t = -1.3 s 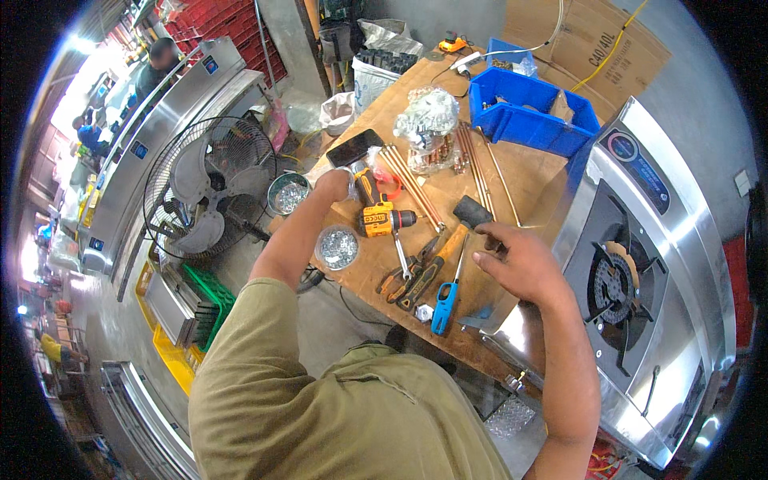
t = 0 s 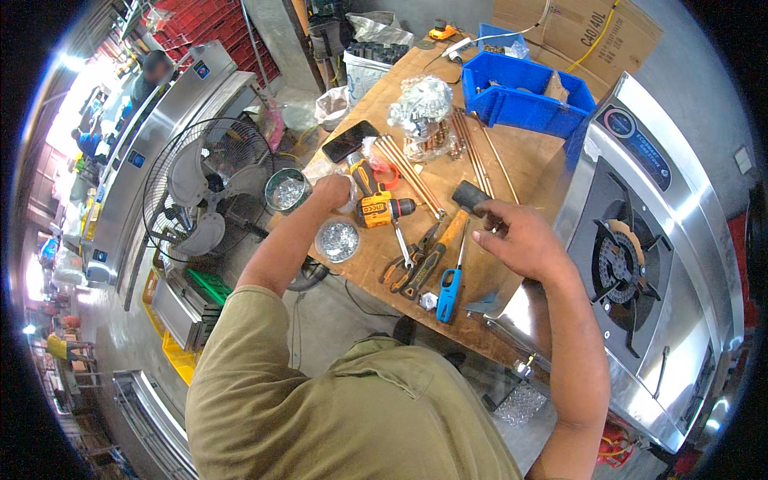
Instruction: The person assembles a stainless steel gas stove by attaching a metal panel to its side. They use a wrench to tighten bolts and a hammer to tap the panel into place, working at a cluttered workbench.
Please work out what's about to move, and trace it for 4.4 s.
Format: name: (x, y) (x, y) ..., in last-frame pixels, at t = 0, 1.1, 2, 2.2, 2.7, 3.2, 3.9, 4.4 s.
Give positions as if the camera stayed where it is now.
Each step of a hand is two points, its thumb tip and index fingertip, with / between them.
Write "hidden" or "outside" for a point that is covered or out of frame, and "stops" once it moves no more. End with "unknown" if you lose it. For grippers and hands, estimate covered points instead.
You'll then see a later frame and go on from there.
small clear plastic bag: (346, 196) (346, 191) (345, 196) (346, 198) (343, 197) (390, 225) (390, 225) hidden
left hand: (340, 195)/(339, 192) (339, 183)/(338, 183) (335, 188)/(333, 188) (335, 190)/(333, 191) (332, 186)/(330, 185) (509, 190)/(506, 181) (673, 332)/(671, 322) (553, 136)/(546, 114)
right hand: (479, 238)/(482, 212) (479, 236)/(482, 208) (476, 238)/(479, 212) (476, 239)/(478, 213) (474, 239)/(478, 212) (446, 225)/(452, 206) (453, 251)/(448, 229) (459, 248)/(457, 215)

